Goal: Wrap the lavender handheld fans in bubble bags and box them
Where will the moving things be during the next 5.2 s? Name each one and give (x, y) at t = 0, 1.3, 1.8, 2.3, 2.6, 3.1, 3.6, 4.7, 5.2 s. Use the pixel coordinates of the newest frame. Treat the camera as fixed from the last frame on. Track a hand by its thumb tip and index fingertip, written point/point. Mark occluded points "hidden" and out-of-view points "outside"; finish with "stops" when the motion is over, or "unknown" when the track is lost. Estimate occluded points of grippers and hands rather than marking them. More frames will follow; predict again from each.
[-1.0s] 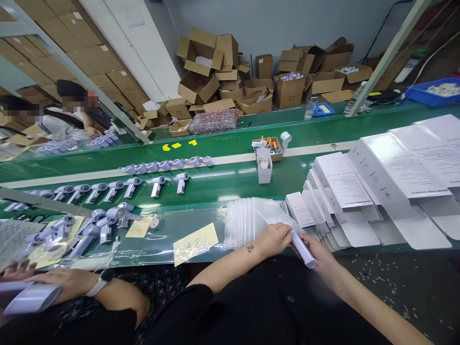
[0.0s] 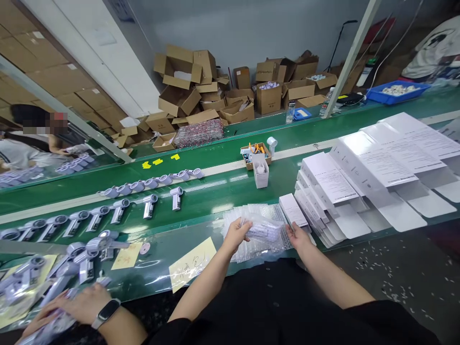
lavender handheld fan: (263, 231) (257, 206) (270, 212) (246, 179) (228, 178) (236, 176) stops
clear bubble bag: (264, 233) (254, 203) (269, 212) (246, 178) (228, 176) (236, 175) stops
small white product box: (293, 212) (273, 207) (272, 207) (245, 179) (229, 178) (237, 178) stops
lavender handheld fan: hidden (199, 237) (199, 237) (192, 236) (192, 236) (254, 219) (311, 254) (308, 255) (305, 252)
clear bubble bag: hidden (281, 235) (281, 235) (281, 235) (281, 235) (281, 235) (279, 227) (289, 210) (277, 213)
left hand: (251, 221)/(250, 225) (248, 198)/(244, 202) (283, 230)/(278, 215) (206, 233)/(204, 238) (206, 240)/(204, 244) (259, 228)/(263, 237) (287, 250)/(284, 247) (289, 232)/(288, 234) (286, 239)/(286, 235)
right hand: (291, 221)/(294, 222) (272, 222)/(274, 206) (274, 220)/(276, 205) (247, 187)/(249, 171) (230, 181)/(230, 170) (256, 214)/(255, 215) (310, 248)/(309, 247) (298, 243)/(297, 235) (296, 240)/(298, 231)

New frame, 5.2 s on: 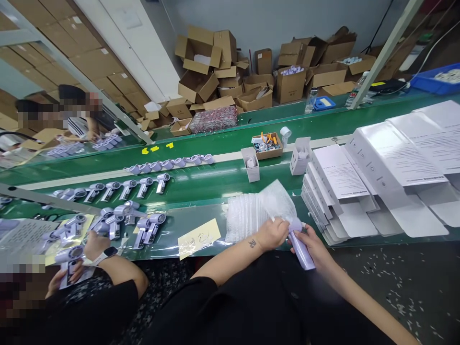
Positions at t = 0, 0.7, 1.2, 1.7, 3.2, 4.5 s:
lavender handheld fan: (300, 243) (303, 241) (286, 228) (264, 215) (287, 191) (285, 194)
clear bubble bag: (279, 204) (286, 221) (284, 228) (264, 211) (288, 198) (284, 195)
small white product box: hidden hidden (311, 198) (323, 203) (291, 207) (285, 197)
left hand: (285, 230)/(286, 226) (289, 225)/(293, 225) (278, 244)/(287, 205) (258, 205)/(255, 204) (284, 193)/(276, 188) (288, 210)/(285, 207)
right hand: (294, 231)/(298, 224) (299, 233)/(299, 232) (304, 231)/(303, 241) (334, 209)/(335, 204) (283, 216)/(292, 203) (284, 240)/(279, 229)

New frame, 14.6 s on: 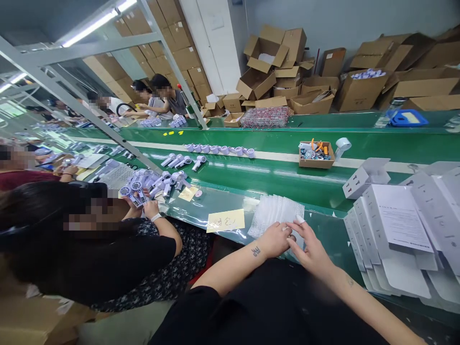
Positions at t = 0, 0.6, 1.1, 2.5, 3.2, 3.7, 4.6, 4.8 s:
left hand: (292, 242)/(290, 240) (286, 237)/(285, 238) (289, 237)/(292, 236) (281, 236)/(282, 238) (266, 241)/(267, 239) (258, 242)/(258, 240) (258, 231)/(259, 229) (259, 231)/(261, 228)
right hand: (293, 240)/(294, 219) (287, 256)/(282, 233) (295, 235)/(291, 215) (284, 240)/(276, 235) (261, 241)/(258, 237) (253, 265)/(241, 249) (250, 261)/(238, 238) (264, 251)/(250, 236)

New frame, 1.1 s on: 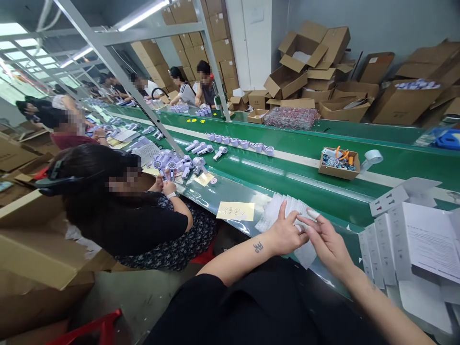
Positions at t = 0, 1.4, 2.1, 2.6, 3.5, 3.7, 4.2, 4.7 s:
left hand: (300, 235)/(303, 235) (292, 233)/(292, 235) (276, 234)/(276, 233) (268, 234)/(268, 232) (270, 223)/(270, 221) (271, 223)/(273, 221) (275, 221)/(279, 221) (282, 221)/(283, 223)
right hand: (309, 232)/(308, 213) (296, 236)/(289, 229) (273, 232)/(271, 227) (263, 252)/(253, 234) (261, 247)/(253, 224) (276, 241)/(265, 224) (277, 243)/(268, 220) (285, 224)/(277, 219)

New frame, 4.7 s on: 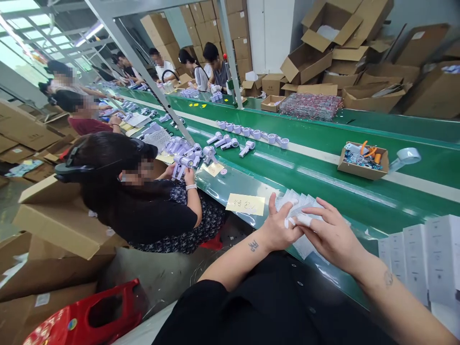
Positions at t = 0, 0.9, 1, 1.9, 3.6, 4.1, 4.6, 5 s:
clear bubble bag: (323, 228) (323, 228) (323, 228) (312, 214) (332, 234) stops
lavender handheld fan: hidden hidden hidden hidden (259, 195) (273, 198) (273, 192) (361, 281)
left hand: (301, 224)/(302, 226) (303, 223)/(302, 226) (303, 223)/(302, 225) (288, 205)/(285, 203) (251, 267)/(248, 270) (268, 210)/(266, 204) (277, 200)/(271, 196) (330, 270)/(343, 259)
right hand: (307, 229)/(299, 224) (308, 233)/(299, 227) (308, 235)/(298, 226) (319, 242)/(321, 235) (319, 260)/(322, 245) (319, 252)/(323, 242) (330, 247)/(328, 245) (351, 265)/(354, 269)

